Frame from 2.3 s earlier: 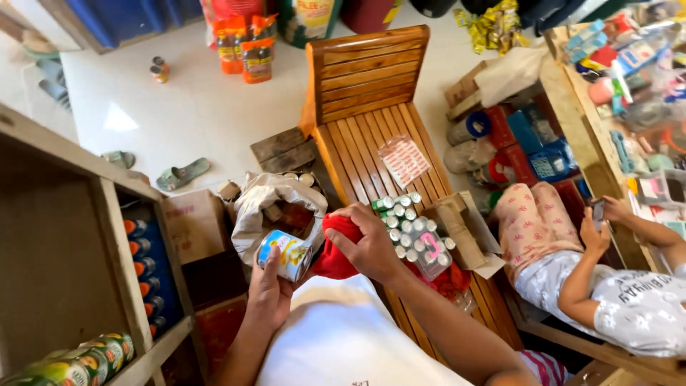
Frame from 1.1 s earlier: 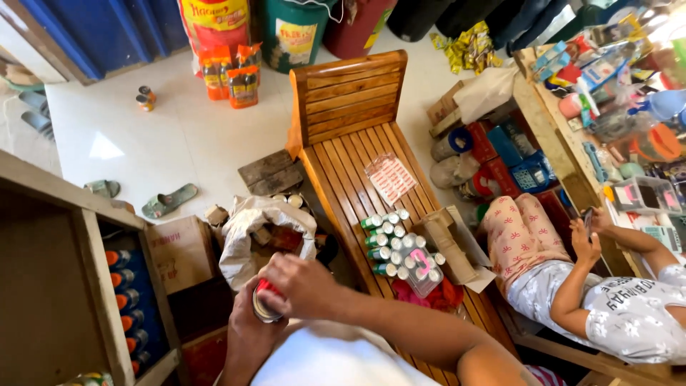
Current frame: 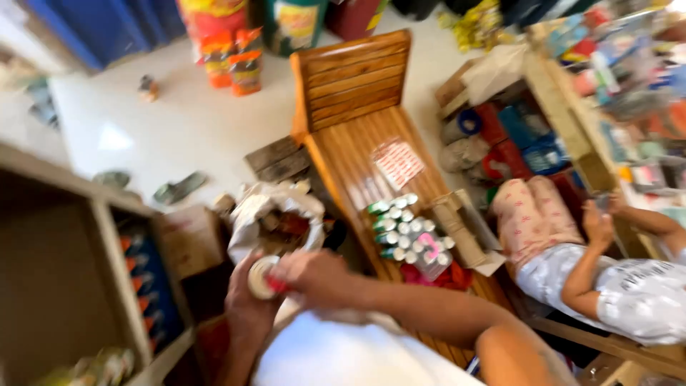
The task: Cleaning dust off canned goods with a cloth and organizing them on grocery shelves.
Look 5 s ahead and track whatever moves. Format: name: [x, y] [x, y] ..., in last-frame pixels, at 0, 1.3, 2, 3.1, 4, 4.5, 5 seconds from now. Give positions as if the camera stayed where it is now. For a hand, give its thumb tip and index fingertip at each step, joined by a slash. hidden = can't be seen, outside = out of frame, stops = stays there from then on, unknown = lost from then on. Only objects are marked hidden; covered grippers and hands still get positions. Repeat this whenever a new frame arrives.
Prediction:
blue-labeled Doreen can: [265, 278] [249, 284] [248, 303] [249, 297] [269, 307] [260, 313] [261, 311]
red cloth: [279, 283] [261, 309] [269, 285] [299, 271] [279, 290] [273, 298] [272, 294]
left hand: [285, 290]/[257, 256] [263, 290]/[236, 263] [267, 291]/[236, 272] [268, 298]/[231, 270] [283, 306]/[264, 272] [271, 309]/[258, 281] [276, 310]/[257, 275]
right hand: [286, 292]/[274, 278] [255, 321]/[253, 301] [263, 295]/[260, 275] [288, 288]/[286, 260] [270, 300]/[264, 285] [261, 308]/[265, 294] [262, 304]/[259, 284]

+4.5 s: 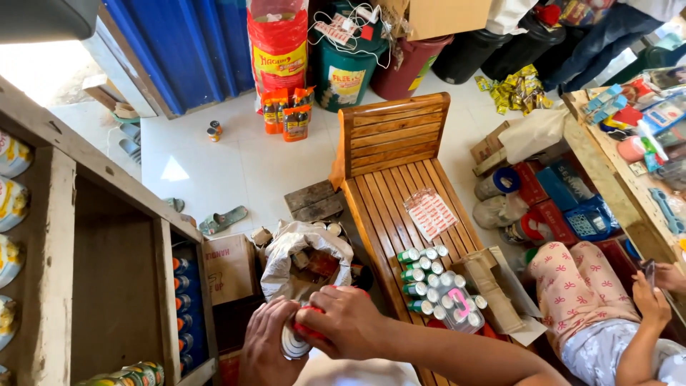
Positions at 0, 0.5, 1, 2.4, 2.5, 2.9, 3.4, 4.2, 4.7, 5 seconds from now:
blue-labeled Doreen can: [295, 339] [295, 337] [299, 330] [283, 317] [279, 316] [278, 317] [270, 307] [268, 300] [257, 312] [256, 306]
red cloth: [310, 323] [309, 320] [311, 315] [288, 307] [298, 303] [289, 305] [316, 282] [286, 319] [281, 313] [272, 317]
left hand: [305, 336]/[295, 306] [308, 339]/[295, 300] [315, 336]/[299, 299] [312, 318]/[278, 286] [299, 313]/[271, 287] [311, 316]/[271, 289] [233, 308]/[259, 275] [248, 292]/[262, 270] [249, 298]/[256, 279] [233, 294]/[257, 277]
right hand: [299, 332]/[303, 318] [299, 328]/[298, 309] [305, 326]/[302, 303] [288, 328]/[285, 296] [298, 313]/[287, 295] [282, 307]/[276, 294] [311, 277]/[304, 257] [280, 327]/[277, 309] [270, 307]/[273, 293] [270, 324]/[269, 312]

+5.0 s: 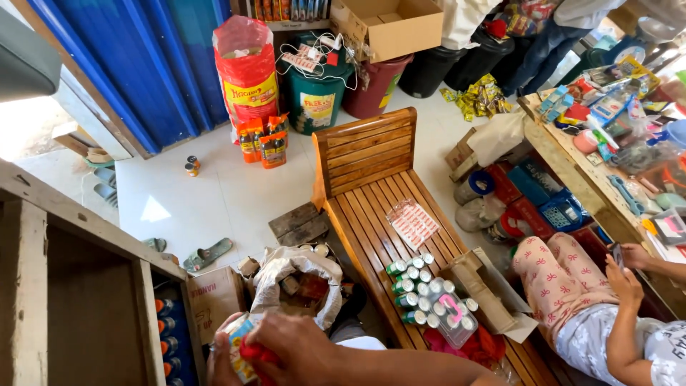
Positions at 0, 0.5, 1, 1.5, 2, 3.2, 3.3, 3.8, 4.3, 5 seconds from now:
blue-labeled Doreen can: [242, 345] [231, 334] [232, 334] [237, 344] [242, 364] [243, 354] [234, 351] [244, 351] [247, 351] [247, 345]
red cloth: [258, 354] [249, 350] [266, 329] [262, 339] [251, 337] [250, 322] [251, 338] [252, 336] [257, 332] [265, 341]
left hand: [216, 336]/[241, 314] [208, 332]/[230, 307] [197, 338]/[231, 315] [212, 334]/[247, 318] [209, 345]/[240, 332] [216, 336]/[238, 321] [207, 333]/[235, 313] [213, 333]/[249, 313] [218, 331]/[251, 316] [220, 330]/[250, 317]
right hand: [257, 362]/[255, 349] [252, 374]/[245, 329] [241, 382]/[233, 359] [246, 366]/[247, 358] [237, 346]/[244, 337] [240, 333]/[242, 307] [241, 351]/[243, 327] [241, 348]/[248, 332] [251, 342]/[256, 329] [254, 355]/[262, 336]

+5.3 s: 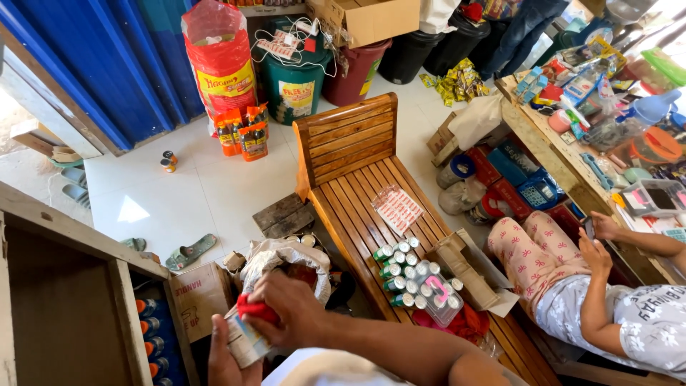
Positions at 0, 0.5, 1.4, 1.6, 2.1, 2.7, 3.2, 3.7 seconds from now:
blue-labeled Doreen can: [247, 339] [253, 340] [258, 321] [263, 319] [262, 320] [251, 313] [239, 319] [259, 325]
red cloth: [257, 310] [259, 311] [267, 313] [267, 296] [260, 298] [272, 328] [269, 332] [273, 271]
left hand: [216, 318]/[248, 300] [227, 316]/[248, 304] [223, 300]/[252, 290] [216, 305]/[250, 289] [216, 309]/[250, 290] [208, 310]/[242, 287] [188, 319]/[227, 291] [205, 317]/[254, 286]
right hand: [249, 319]/[255, 304] [248, 320]/[256, 304] [258, 322]/[255, 308] [255, 305]/[258, 287] [247, 308]/[248, 291] [263, 340]/[258, 321] [251, 336]/[249, 319] [257, 262]/[260, 249]

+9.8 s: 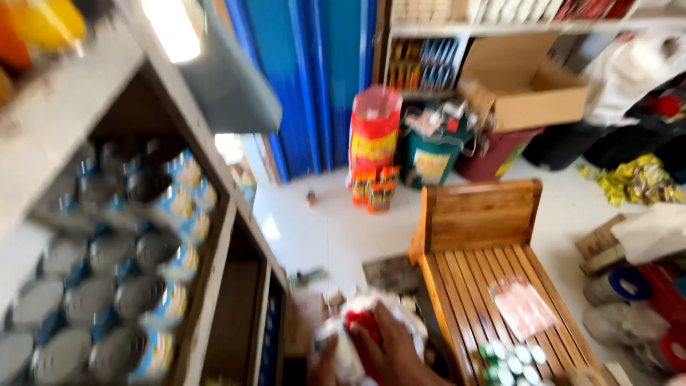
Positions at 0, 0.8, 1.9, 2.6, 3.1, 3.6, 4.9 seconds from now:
red cloth: [364, 330] [361, 324] [362, 324] [365, 309] [357, 317] [366, 312] [375, 340]
right hand: [355, 333]/[357, 321] [351, 325]/[355, 315] [351, 325]/[356, 318] [351, 306]/[356, 298] [346, 321]/[346, 310] [351, 315]/[353, 306] [364, 312]/[363, 310]

